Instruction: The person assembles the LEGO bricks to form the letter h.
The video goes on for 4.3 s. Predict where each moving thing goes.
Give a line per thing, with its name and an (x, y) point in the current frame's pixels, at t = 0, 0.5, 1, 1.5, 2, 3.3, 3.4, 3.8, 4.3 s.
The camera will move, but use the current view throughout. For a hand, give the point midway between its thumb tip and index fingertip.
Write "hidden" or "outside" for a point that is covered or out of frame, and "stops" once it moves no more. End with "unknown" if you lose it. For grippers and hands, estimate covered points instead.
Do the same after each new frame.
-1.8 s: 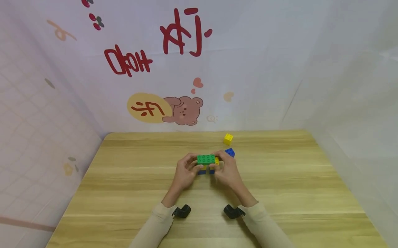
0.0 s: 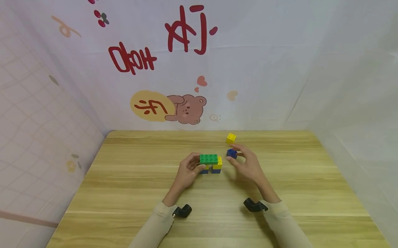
small blue LEGO brick: (232, 154) (232, 152) (232, 153) (231, 153) (228, 152) (214, 151) (212, 151) (207, 152) (204, 154)
right hand: (229, 152) (232, 151) (231, 153) (230, 153) (228, 150) (212, 150) (210, 151) (204, 151) (202, 153)

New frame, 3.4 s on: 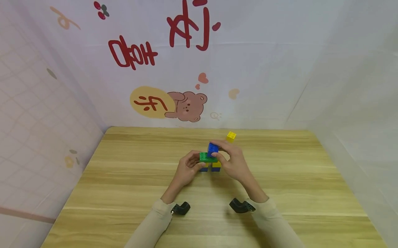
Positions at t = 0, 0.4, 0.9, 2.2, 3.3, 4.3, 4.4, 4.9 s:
small blue LEGO brick: (213, 149) (208, 150) (205, 152) stops
right hand: (210, 149) (205, 150) (202, 151) (210, 148) (232, 134) (230, 135) stops

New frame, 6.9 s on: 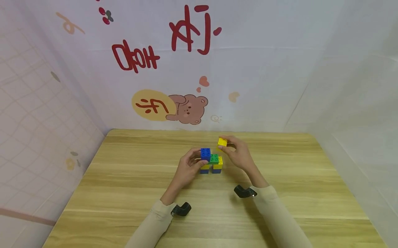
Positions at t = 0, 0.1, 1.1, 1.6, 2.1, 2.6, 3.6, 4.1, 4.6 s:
small yellow LEGO brick: (222, 143) (222, 143) (216, 140) (210, 143) (207, 145) stops
right hand: (219, 142) (219, 142) (213, 139) (206, 143) (203, 146) (202, 148) (203, 148) (215, 156) (219, 164)

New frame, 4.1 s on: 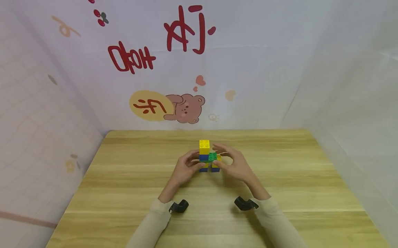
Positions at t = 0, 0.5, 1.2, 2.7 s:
small blue LEGO brick: (204, 157) (204, 157) (205, 152) (205, 146)
small yellow LEGO brick: (204, 147) (204, 146) (205, 142) (204, 138)
right hand: (213, 154) (217, 162) stops

